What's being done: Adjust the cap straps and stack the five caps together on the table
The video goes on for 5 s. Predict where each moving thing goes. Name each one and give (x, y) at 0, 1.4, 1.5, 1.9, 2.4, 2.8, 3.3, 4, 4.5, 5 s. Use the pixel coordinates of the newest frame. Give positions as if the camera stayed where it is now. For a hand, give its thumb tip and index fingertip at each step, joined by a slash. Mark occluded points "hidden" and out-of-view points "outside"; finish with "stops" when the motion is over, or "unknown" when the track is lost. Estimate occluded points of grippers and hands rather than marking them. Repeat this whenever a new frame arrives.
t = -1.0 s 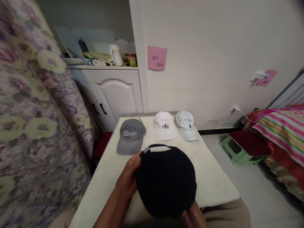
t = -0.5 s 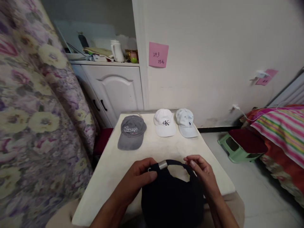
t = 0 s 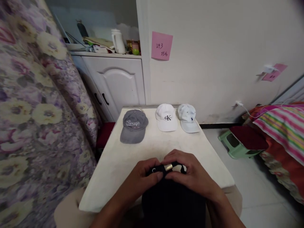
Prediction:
navy baseball cap: (173, 201) (173, 209) (173, 208) (168, 207) (168, 205) (171, 206) (172, 203) (170, 201) (169, 200) (167, 193)
left hand: (165, 175)/(163, 177) (165, 179)/(162, 171) (164, 178)/(161, 171) (165, 178)/(165, 178) (163, 175)/(160, 182) (165, 170)/(160, 179) (167, 171)/(166, 180) (165, 173)/(159, 176) (160, 173)/(157, 179) (152, 158)/(151, 161)
right hand: (167, 179)/(161, 165) (166, 182)/(170, 177) (168, 184)/(173, 176) (166, 176)/(169, 172) (169, 174)/(169, 170) (165, 174)/(171, 169) (169, 159)/(175, 170) (176, 161)/(170, 163) (169, 158)/(174, 165) (193, 167)/(185, 164)

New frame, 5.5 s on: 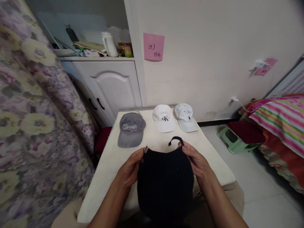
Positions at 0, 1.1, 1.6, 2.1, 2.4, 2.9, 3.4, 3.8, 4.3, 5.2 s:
navy baseball cap: (165, 184) (163, 168) (164, 172) (159, 168) (160, 160) (152, 152) (128, 116) (128, 121) (130, 128) (130, 131)
left hand: (147, 153)/(150, 150) (149, 144)/(155, 145) (150, 159)/(151, 156) (145, 161)/(144, 155) (147, 164)/(150, 162) (146, 166)/(145, 156) (126, 124)/(124, 119) (125, 130)/(123, 126) (125, 138)/(123, 134) (128, 144)/(127, 146)
right hand: (182, 149)/(180, 145) (179, 150)/(172, 150) (174, 151)/(172, 154) (176, 169)/(171, 163) (174, 167)/(171, 159) (167, 168)/(164, 163) (166, 169)/(164, 166) stops

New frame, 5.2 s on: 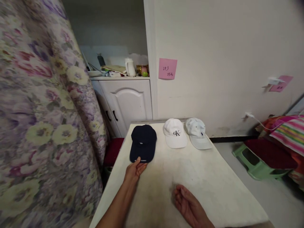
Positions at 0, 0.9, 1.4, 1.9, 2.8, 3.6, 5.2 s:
left hand: (140, 157)/(140, 159) (138, 159)/(138, 163) (135, 157)/(137, 158) (137, 161)/(138, 161) (134, 162)/(134, 164) (129, 135)/(131, 133) (131, 157)/(129, 152)
right hand: (182, 191)/(179, 186) (182, 192)/(179, 188) (181, 190)/(179, 188) (172, 156)/(167, 153) (151, 142)/(154, 138) (151, 143)/(153, 138) (178, 141)/(176, 141)

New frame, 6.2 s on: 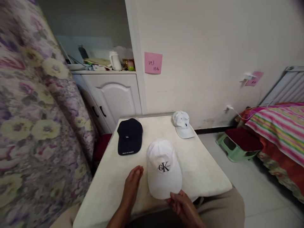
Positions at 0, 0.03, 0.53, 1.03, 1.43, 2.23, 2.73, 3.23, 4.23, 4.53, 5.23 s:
white CK baseball cap: (163, 168) (164, 169) (160, 175) (166, 185) (170, 175) (169, 186) (170, 197) (165, 201) (163, 200) stops
left hand: (139, 170)/(141, 167) (141, 169)/(144, 167) (146, 163)/(162, 170) (146, 168)/(154, 166) (150, 162)/(157, 155) (155, 170)/(156, 172) (159, 172)/(158, 177) (161, 176)/(158, 178) (155, 169)/(156, 170) (156, 167)/(156, 168) (159, 169)/(159, 169)
right hand: (172, 193)/(171, 195) (172, 194)/(171, 195) (172, 207)/(170, 204) (184, 186)/(178, 175) (184, 178)/(183, 166) (188, 159)/(184, 154) (167, 173)/(161, 166) (162, 177)/(161, 168) (157, 173)/(155, 165) (157, 168)/(154, 166) (162, 160)/(159, 161)

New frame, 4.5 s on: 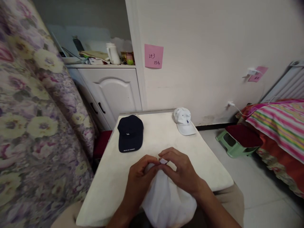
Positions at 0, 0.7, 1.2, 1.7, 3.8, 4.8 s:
white CK baseball cap: (168, 201) (169, 201) (169, 201) (171, 196) (163, 173) (142, 126)
left hand: (160, 165)/(160, 166) (163, 167)/(162, 166) (157, 170)/(156, 171) (155, 164)/(158, 168) (151, 152)/(153, 152) (134, 138)/(132, 127)
right hand: (161, 166)/(159, 164) (166, 158)/(163, 159) (165, 163)/(168, 166) (184, 148)/(187, 152) (178, 175)/(172, 166) (175, 170)/(172, 167)

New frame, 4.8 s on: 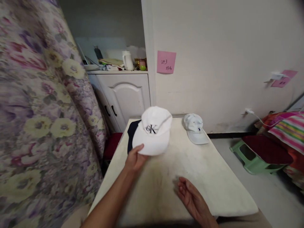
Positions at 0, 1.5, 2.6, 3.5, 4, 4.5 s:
white CK baseball cap: (152, 131) (137, 139) stops
pale blue baseball cap: (195, 128) (195, 128) (195, 128) (195, 128) (194, 128) (188, 143)
left hand: (145, 144)/(143, 132) (133, 152)/(132, 148) (134, 155)/(124, 151) (132, 156)/(127, 151) (131, 155)/(127, 151) (128, 162)/(123, 159)
right hand: (187, 183)/(183, 180) (185, 184)/(182, 180) (185, 184)/(181, 180) (201, 143)/(203, 142) (199, 140)/(201, 142) (195, 165)/(197, 163)

